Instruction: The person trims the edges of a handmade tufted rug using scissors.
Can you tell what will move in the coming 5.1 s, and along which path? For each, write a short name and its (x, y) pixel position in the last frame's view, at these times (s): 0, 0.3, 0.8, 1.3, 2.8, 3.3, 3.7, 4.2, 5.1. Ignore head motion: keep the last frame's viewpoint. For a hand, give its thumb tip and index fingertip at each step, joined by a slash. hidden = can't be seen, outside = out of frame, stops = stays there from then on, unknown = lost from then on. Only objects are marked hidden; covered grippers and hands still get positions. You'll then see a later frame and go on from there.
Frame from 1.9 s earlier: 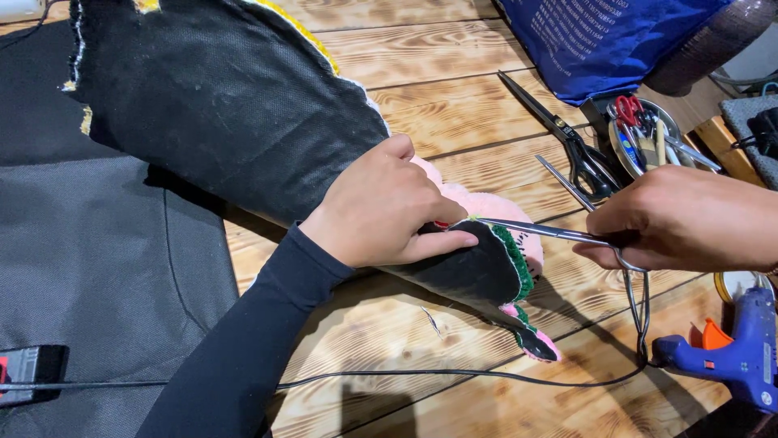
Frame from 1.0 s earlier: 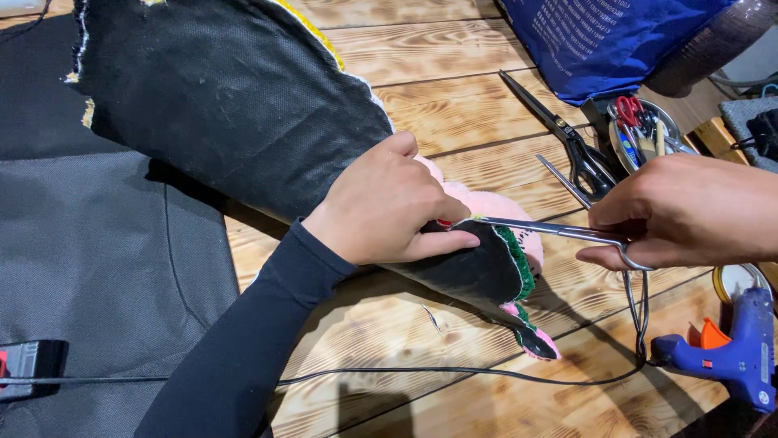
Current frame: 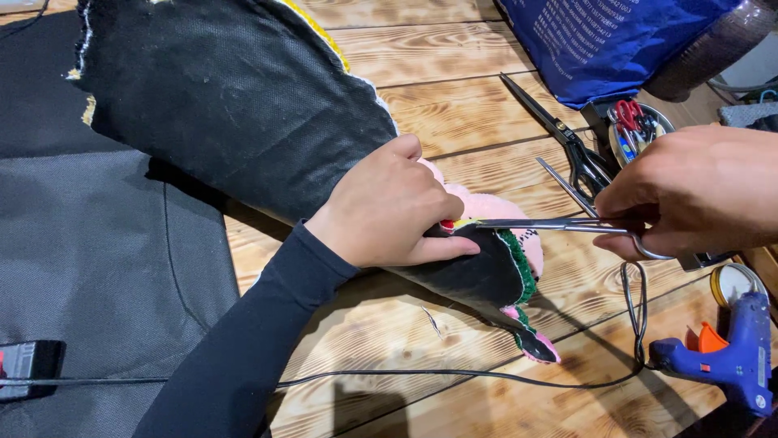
silver trimming scissors: (569, 224) (567, 227) (573, 222) (577, 224) (577, 232) (585, 226) (588, 224) (582, 225) (578, 225)
left hand: (475, 256)/(425, 226) (476, 259)/(429, 225) (477, 265)/(435, 226) (478, 268)/(436, 224) (475, 275)/(439, 226) (475, 271)/(443, 221) stops
right hand: (612, 252)/(619, 234) (619, 249)/(650, 226) (625, 242)/(659, 220) (631, 247)/(671, 219) (629, 257)/(673, 227) (642, 250)/(687, 220) (649, 246)/(687, 223) (645, 248)/(688, 223) (652, 238)/(648, 230)

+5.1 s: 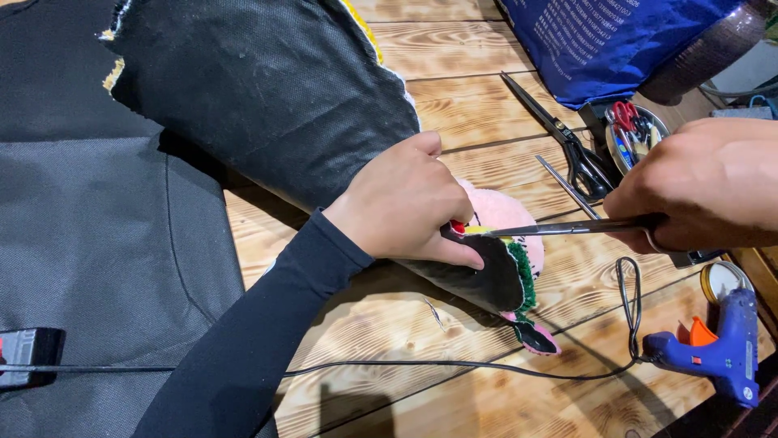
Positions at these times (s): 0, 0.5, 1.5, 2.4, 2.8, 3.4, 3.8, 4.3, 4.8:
silver trimming scissors: (575, 227) (572, 229) (574, 229) (574, 233) (568, 231) (569, 230) (565, 232) (563, 244) (566, 244)
right hand: (647, 242)/(642, 234) (623, 247)/(642, 231) (624, 249)/(646, 241) (629, 256)/(660, 238) (628, 250)/(632, 243) (638, 252)/(640, 242) (644, 242)/(647, 250) (620, 276)/(634, 257) (630, 271)/(640, 264)

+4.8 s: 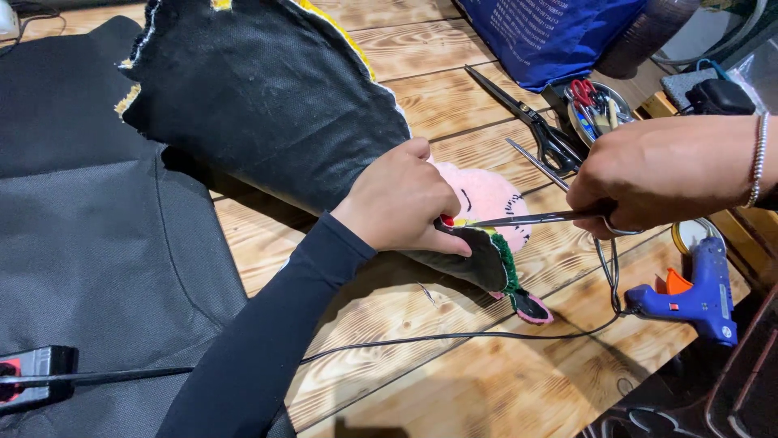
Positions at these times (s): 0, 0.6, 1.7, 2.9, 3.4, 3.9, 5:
left hand: (465, 259)/(428, 220) (466, 258)/(429, 216) (469, 255)/(436, 214) (472, 251)/(440, 210) stops
right hand: (600, 235)/(609, 228) (599, 239)/(602, 230) (606, 230)/(602, 223) (600, 243)/(631, 219) (600, 235)/(603, 227) (586, 239)/(621, 215) (588, 240)/(622, 219)

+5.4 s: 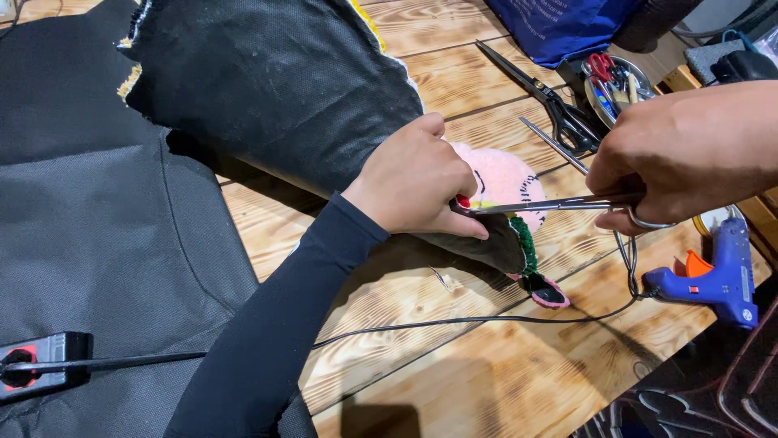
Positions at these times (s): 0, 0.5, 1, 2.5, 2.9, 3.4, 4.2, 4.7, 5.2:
right hand: (609, 235)/(657, 199) (611, 230)/(647, 203) (605, 229)/(642, 206) (603, 229)/(646, 200) (606, 232)/(659, 201) (604, 227)/(648, 203) (598, 243)/(645, 204) (604, 245)/(632, 200) (613, 221)/(629, 201)

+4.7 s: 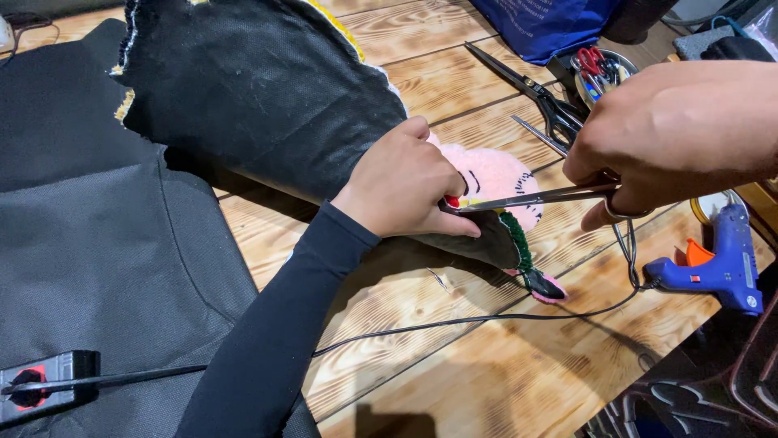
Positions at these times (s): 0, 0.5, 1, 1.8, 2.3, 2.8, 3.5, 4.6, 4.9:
silver trimming scissors: (546, 196) (546, 196) (547, 201) (541, 200) (542, 201) (543, 204) (542, 204) (545, 196) (529, 206)
colorful tufted rug with black backing: (310, 127) (310, 127) (310, 128) (310, 130) (312, 131) (313, 132) (312, 138) (306, 152) (306, 155)
left hand: (478, 238)/(440, 200) (478, 241)/(436, 202) (477, 241)/(436, 202) (476, 244)/(434, 204) (476, 246)/(435, 204) (475, 247)/(436, 203) (476, 246)/(434, 203) (451, 203)/(451, 176) (449, 204)/(452, 178)
right hand: (589, 233)/(614, 187) (597, 210)/(612, 189) (591, 227)/(619, 197) (594, 224)/(599, 202) (594, 225)/(598, 214) (590, 231)/(618, 201) (589, 221)/(604, 202) (598, 230)/(620, 201) (591, 227)/(615, 205)

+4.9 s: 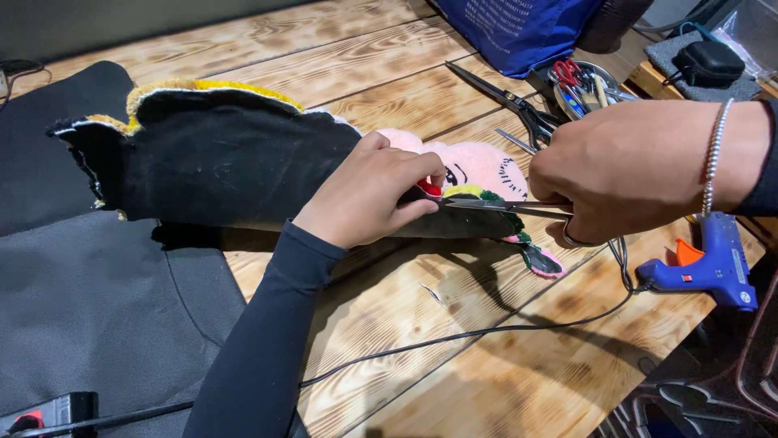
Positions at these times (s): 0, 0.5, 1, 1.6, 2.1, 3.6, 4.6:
silver trimming scissors: (513, 207) (511, 209) (506, 206) (501, 206) (506, 204) (502, 215) (504, 223)
right hand: (574, 225)/(596, 201) (570, 228)/(600, 202) (562, 226)/(592, 194) (554, 234)/(558, 199) (550, 234)/(563, 207) (539, 244)/(554, 232) (532, 262)/(564, 238)

